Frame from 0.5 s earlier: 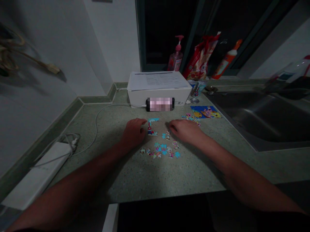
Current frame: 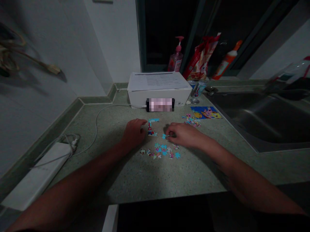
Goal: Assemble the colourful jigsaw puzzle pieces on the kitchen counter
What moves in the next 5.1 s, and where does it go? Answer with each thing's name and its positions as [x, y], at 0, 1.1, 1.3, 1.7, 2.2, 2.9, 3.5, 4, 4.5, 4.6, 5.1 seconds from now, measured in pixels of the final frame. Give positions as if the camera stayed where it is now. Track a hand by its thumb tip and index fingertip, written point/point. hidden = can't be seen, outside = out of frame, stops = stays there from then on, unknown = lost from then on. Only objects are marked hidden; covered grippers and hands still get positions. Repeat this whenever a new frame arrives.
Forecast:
white multicoloured jigsaw piece: [168, 135] [168, 134] [164, 133] [157, 134] [157, 135] [156, 131] [156, 131] [156, 131] [157, 130] [158, 131] [158, 133]
left hand: [140, 131]/[147, 124] [143, 129]/[148, 124] [149, 130]/[152, 128] [153, 136]/[156, 135] [152, 136]/[156, 135] [152, 133]/[154, 131] [152, 134]/[154, 131] [152, 133]/[155, 131] [147, 132]/[152, 132] [145, 133]/[152, 134] [145, 136]/[155, 137]
right hand: [169, 137]/[167, 137] [171, 139]/[168, 140] [167, 134]/[163, 135] [159, 134]/[156, 132] [159, 133]/[156, 131] [158, 134]/[154, 129] [158, 134]/[154, 129] [159, 134]/[155, 128] [160, 132]/[157, 128] [160, 133]/[157, 129] [161, 134]/[158, 133]

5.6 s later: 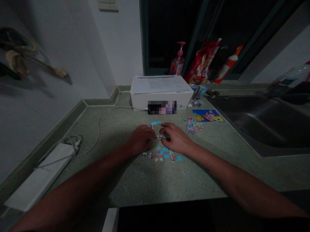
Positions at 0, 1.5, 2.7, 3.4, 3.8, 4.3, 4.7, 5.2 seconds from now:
left hand: [147, 139]/[156, 139] [146, 140]/[156, 139] [147, 136]/[156, 137] [147, 134]/[155, 134] [147, 134]/[154, 133] [143, 131]/[151, 128] [141, 128]/[148, 124] [142, 129]/[148, 124]
right hand: [163, 138]/[159, 135] [161, 137]/[158, 135] [174, 134]/[172, 136] [173, 130]/[172, 133] [172, 130]/[171, 133] [170, 130]/[170, 133] [147, 158]/[141, 158] [146, 158]/[142, 159]

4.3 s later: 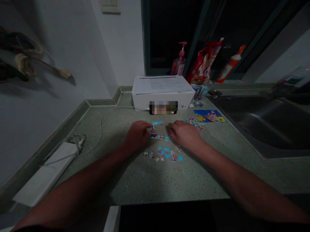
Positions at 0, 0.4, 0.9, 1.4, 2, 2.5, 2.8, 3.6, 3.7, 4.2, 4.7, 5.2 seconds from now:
white and green patterned jigsaw piece: [145, 153] [145, 153] [145, 154] [153, 142] [159, 134] [159, 132] [159, 132] [161, 129] [162, 128] [166, 123] [166, 137] [166, 136]
left hand: [144, 131]/[152, 128] [143, 128]/[149, 123] [143, 128]/[150, 124] [149, 129]/[154, 128] [156, 134]/[160, 130] [156, 134]/[160, 130] [156, 134]/[158, 129] [153, 131]/[154, 131] [153, 133]/[155, 133] [155, 137]/[158, 137] [156, 139]/[160, 139] [155, 139]/[160, 139]
right hand: [171, 130]/[171, 132] [148, 157]/[142, 157] [147, 158]/[143, 158] [156, 142]/[152, 143] [160, 133]/[159, 129] [160, 134]/[159, 129] [160, 135]/[157, 129] [163, 131]/[161, 127] [164, 130]/[162, 126] [167, 126]/[166, 122] [168, 139]/[166, 137] [168, 137]/[166, 136]

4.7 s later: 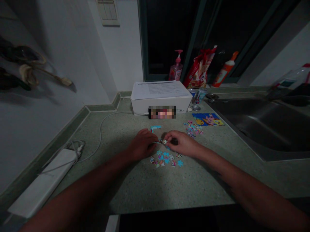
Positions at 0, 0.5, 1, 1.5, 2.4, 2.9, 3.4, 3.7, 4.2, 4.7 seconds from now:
right hand: [167, 143]/[165, 142] [167, 142]/[165, 141] [166, 142]/[164, 140] [166, 140]/[164, 143] [172, 138]/[170, 140] [173, 139]/[169, 140] [174, 139]/[170, 141] [174, 140]/[170, 141] [175, 140]/[171, 141] [183, 156]/[176, 158]

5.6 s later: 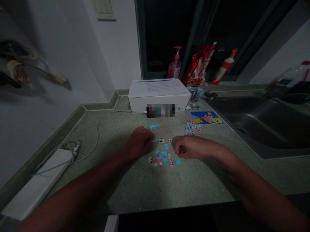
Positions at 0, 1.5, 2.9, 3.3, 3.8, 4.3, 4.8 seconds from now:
white and pink patterned jigsaw piece: [177, 150] [178, 147] [159, 140] stops
left hand: [151, 138]/[154, 139] [151, 138]/[154, 140] [156, 142]/[160, 137] [153, 141]/[161, 138] [154, 142]/[160, 137] stops
right hand: [183, 155]/[179, 157] [183, 152]/[180, 152] [158, 141]/[160, 140] [159, 141]/[160, 140] [160, 142]/[157, 137] stops

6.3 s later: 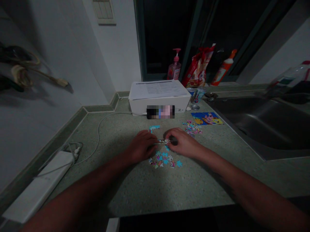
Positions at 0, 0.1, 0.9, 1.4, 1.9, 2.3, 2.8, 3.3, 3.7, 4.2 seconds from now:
left hand: [156, 146]/[160, 144] [156, 146]/[160, 144] [156, 147]/[159, 145] [156, 147]/[159, 145] [156, 147]/[159, 145] [156, 147]/[159, 145] [155, 147]/[159, 146] [155, 147]/[159, 146] [155, 147]/[159, 145] [149, 137]/[152, 135]
right hand: [169, 143]/[165, 141] [170, 144]/[167, 141] [170, 143]/[166, 140] [169, 143]/[165, 141] [168, 142]/[165, 140] [168, 142]/[165, 141] [167, 141]/[165, 141] [167, 140]/[165, 142] [168, 139]/[166, 141] [172, 136]/[170, 138]

